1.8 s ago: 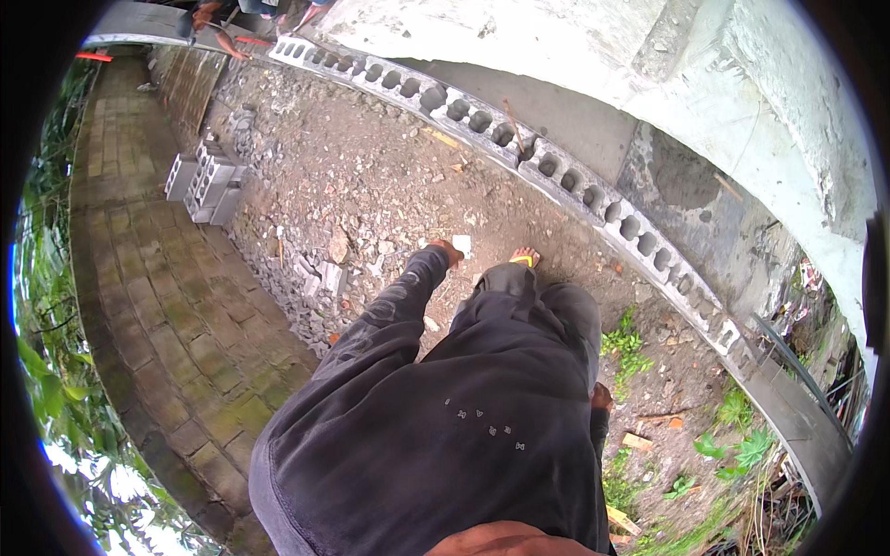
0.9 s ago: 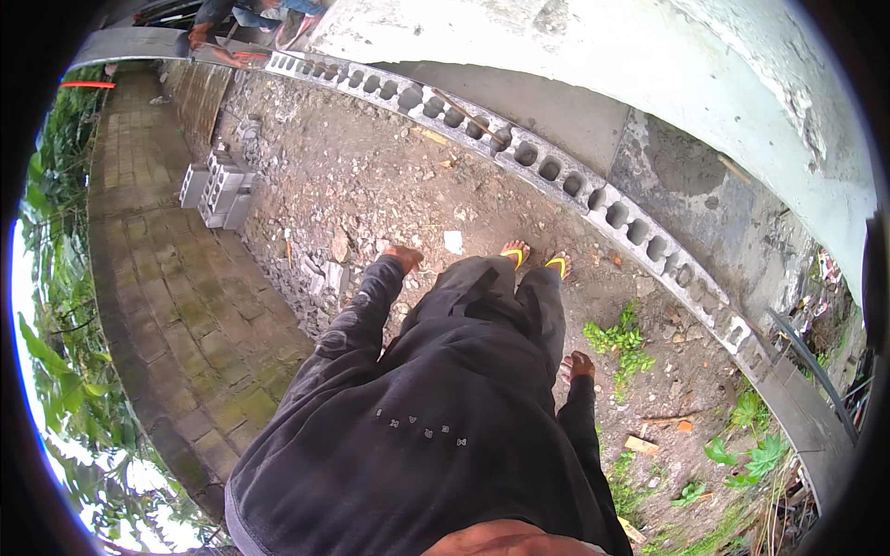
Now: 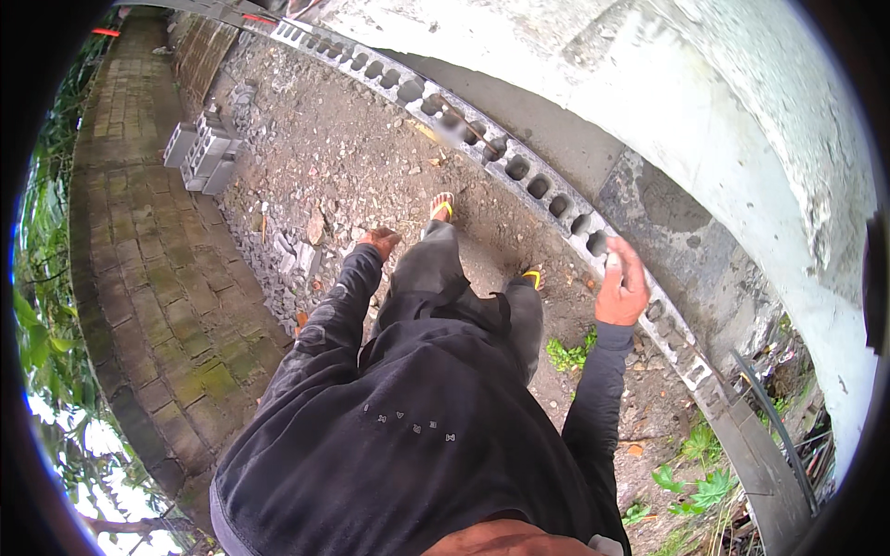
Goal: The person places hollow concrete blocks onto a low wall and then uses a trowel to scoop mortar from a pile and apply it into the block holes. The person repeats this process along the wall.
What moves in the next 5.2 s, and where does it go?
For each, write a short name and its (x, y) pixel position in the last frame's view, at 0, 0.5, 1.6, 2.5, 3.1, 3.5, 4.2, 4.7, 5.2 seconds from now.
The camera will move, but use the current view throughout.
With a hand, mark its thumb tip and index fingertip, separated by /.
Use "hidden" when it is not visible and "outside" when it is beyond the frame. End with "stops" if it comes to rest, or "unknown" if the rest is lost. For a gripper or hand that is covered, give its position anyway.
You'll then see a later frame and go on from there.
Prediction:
left hand: (398, 237)/(398, 236) (411, 160)/(412, 159) (402, 115)/(395, 121) (402, 98)/(395, 109) (404, 99)/(394, 111) (406, 106)/(394, 117) (404, 123)/(399, 127) (380, 166)/(372, 166) (359, 192)/(368, 188)
right hand: (614, 267)/(619, 246) outside (561, 4)/outside outside/(591, 2) outside/(589, 1) (559, 0)/(586, 6) outside outside (448, 376)/(450, 384)

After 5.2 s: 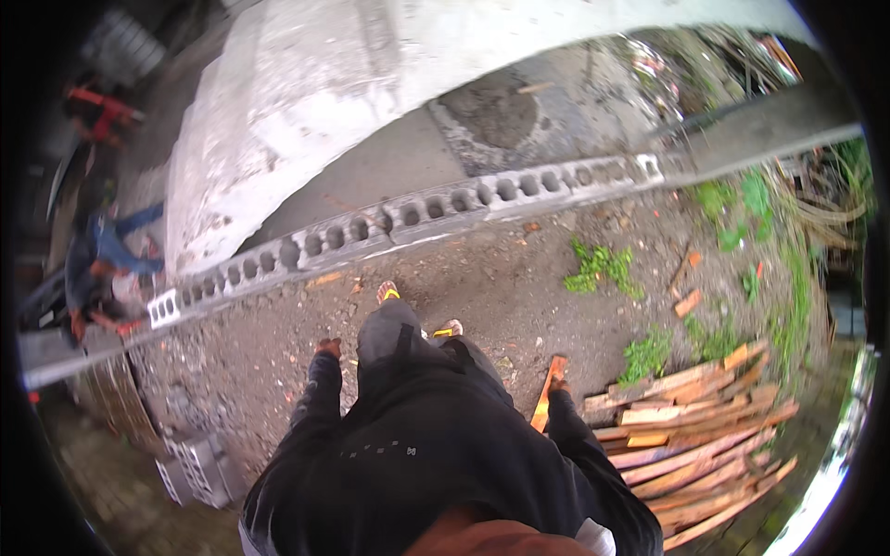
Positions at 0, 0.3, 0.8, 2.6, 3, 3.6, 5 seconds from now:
wooden-handled masonry trowel: (530, 90) (530, 90) (530, 90) (530, 90) (530, 90) (530, 90) (522, 71)
left hand: (339, 349)/(341, 342) (359, 325)/(354, 319) (433, 212)/(433, 214) (498, 65)/(491, 67) (460, 50)/(460, 57) (538, 92)/(526, 100) (569, 90)/(568, 96)
right hand: (549, 376)/(557, 380) (571, 417)/(566, 427) (554, 380)/(552, 380) (609, 256)/(605, 262) (664, 207)/(660, 215) (640, 141)/(638, 143) (539, 70)/(534, 67)

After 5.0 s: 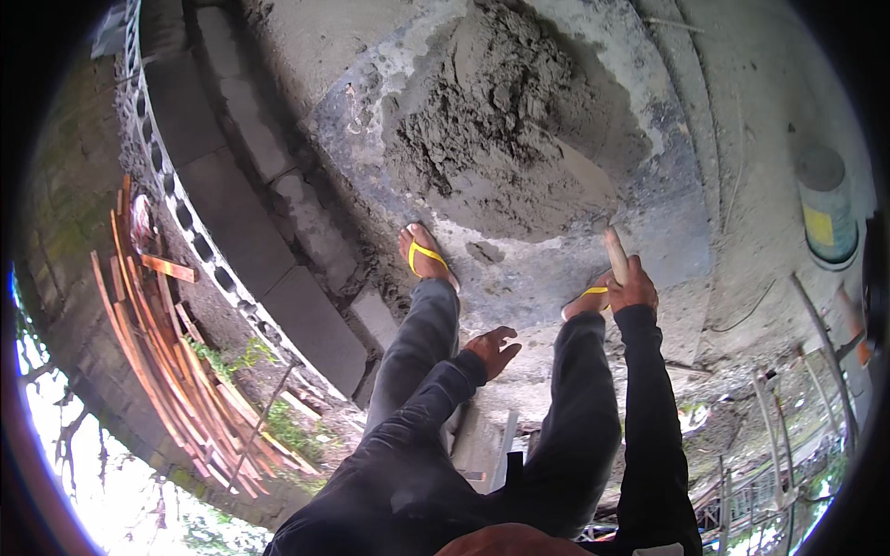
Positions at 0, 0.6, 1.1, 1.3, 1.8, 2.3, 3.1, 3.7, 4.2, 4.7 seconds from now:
wooden-handled masonry trowel: (609, 229) (553, 40) (635, 140) (602, 83) (645, 250) (542, 254) (559, 212) (579, 258) (563, 201) (599, 286)
left hand: (520, 347)/(514, 335) (470, 316)/(464, 292) (508, 304)/(499, 285) (502, 316)/(495, 297) (517, 320)/(508, 304) (501, 319)/(496, 302) (505, 316)/(497, 300) (511, 316)/(505, 298) (516, 317)/(508, 301) (517, 311)/(512, 296)
right hand: (613, 279)/(627, 266) (581, 75)/(586, 51) (655, 189)/(662, 157) (614, 128)/(626, 112) (628, 285)/(647, 271) (522, 290)/(539, 281) (549, 241)/(565, 231) (563, 287)/(577, 280) (553, 230)/(570, 218) (578, 311)/(593, 302)

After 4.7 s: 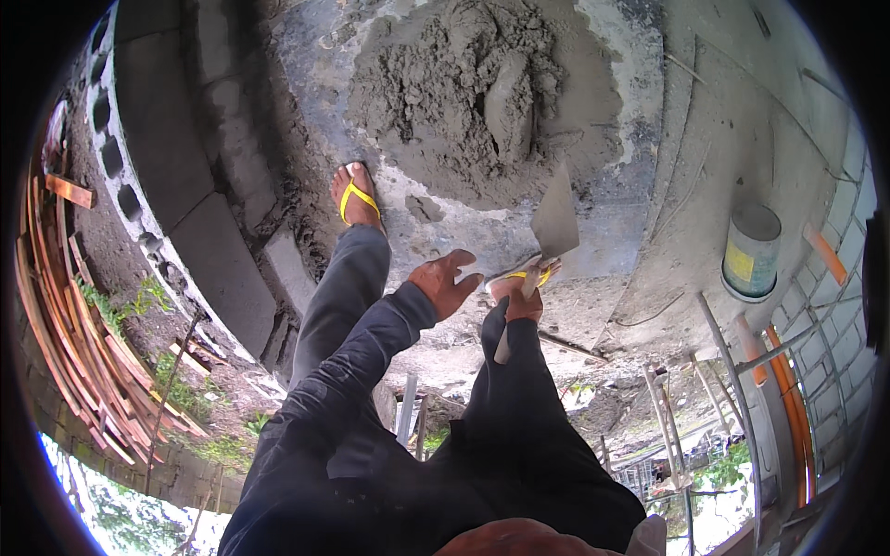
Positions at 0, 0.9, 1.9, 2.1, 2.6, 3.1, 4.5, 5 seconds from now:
wooden-handled masonry trowel: (538, 264) (547, 188) (205, 321) (161, 313) (152, 258) (170, 258) (184, 275) (212, 297)
left hand: (479, 278)/(470, 261) (456, 324)/(447, 306) (363, 393)/(333, 365) (364, 393)/(335, 364) stops
right hand: (512, 284)/(525, 278) (539, 225)/(545, 222) (226, 352)/(234, 348) (177, 333)/(184, 334) (186, 291)/(183, 277) (215, 303)/(199, 278) (210, 303)/(192, 270) (241, 338)/(235, 306)

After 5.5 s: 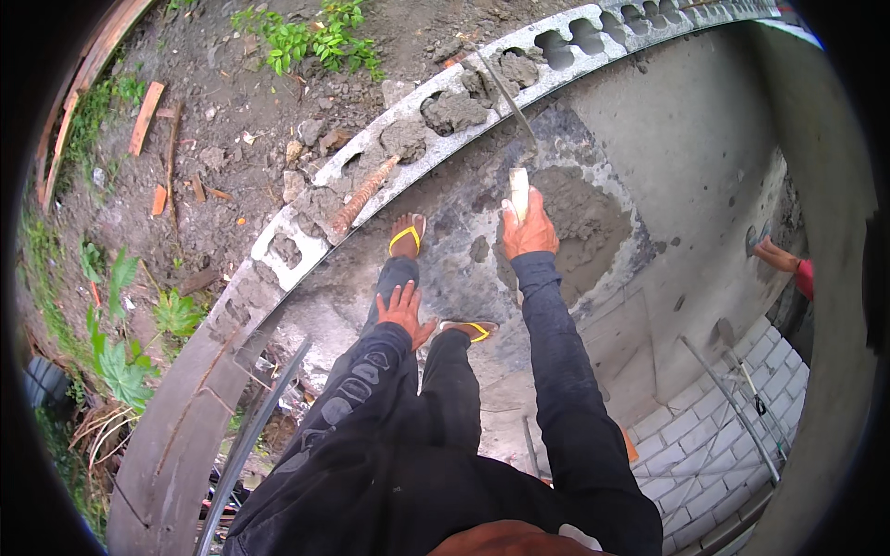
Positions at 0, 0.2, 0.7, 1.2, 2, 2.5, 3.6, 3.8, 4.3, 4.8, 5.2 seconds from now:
wooden-handled masonry trowel: (519, 170) (522, 145) (475, 183) (522, 154) (520, 284) (524, 344) (536, 243) (540, 267) (478, 309) (530, 245) (547, 274)
right hand: (508, 207)/(532, 187) (513, 182)/(536, 166) (470, 220)/(490, 196) (508, 191)/(532, 172) (512, 301)/(517, 299) (518, 346)/(519, 348) (526, 244)/(528, 249) (530, 268)/(536, 276) (470, 307)/(471, 310) (517, 248)/(519, 248) (534, 279)/(534, 282)

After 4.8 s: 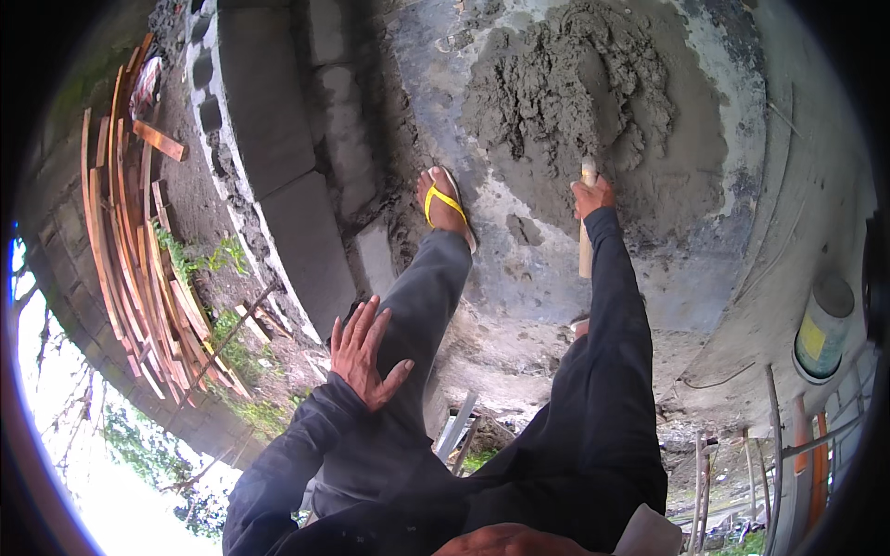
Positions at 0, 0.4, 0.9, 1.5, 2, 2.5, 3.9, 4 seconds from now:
wooden-handled masonry trowel: (588, 167) (590, 215) (281, 170) (198, 174) (225, 110) (221, 40) (587, 226) (621, 207)
left hand: (408, 364)/(383, 311) (424, 353)/(406, 311) (427, 349)/(422, 324) (384, 329)/(379, 297) (374, 349)/(363, 307) (379, 351)/(364, 306) (366, 364)/(330, 314) (366, 367)/(329, 316)
right hand: (572, 187)/(580, 183) (572, 241)/(583, 241) (284, 214)/(299, 209) (204, 224)/(221, 195) (237, 140)/(234, 108) (232, 65)/(237, 36) (569, 240)/(599, 223) (607, 222)/(634, 210)

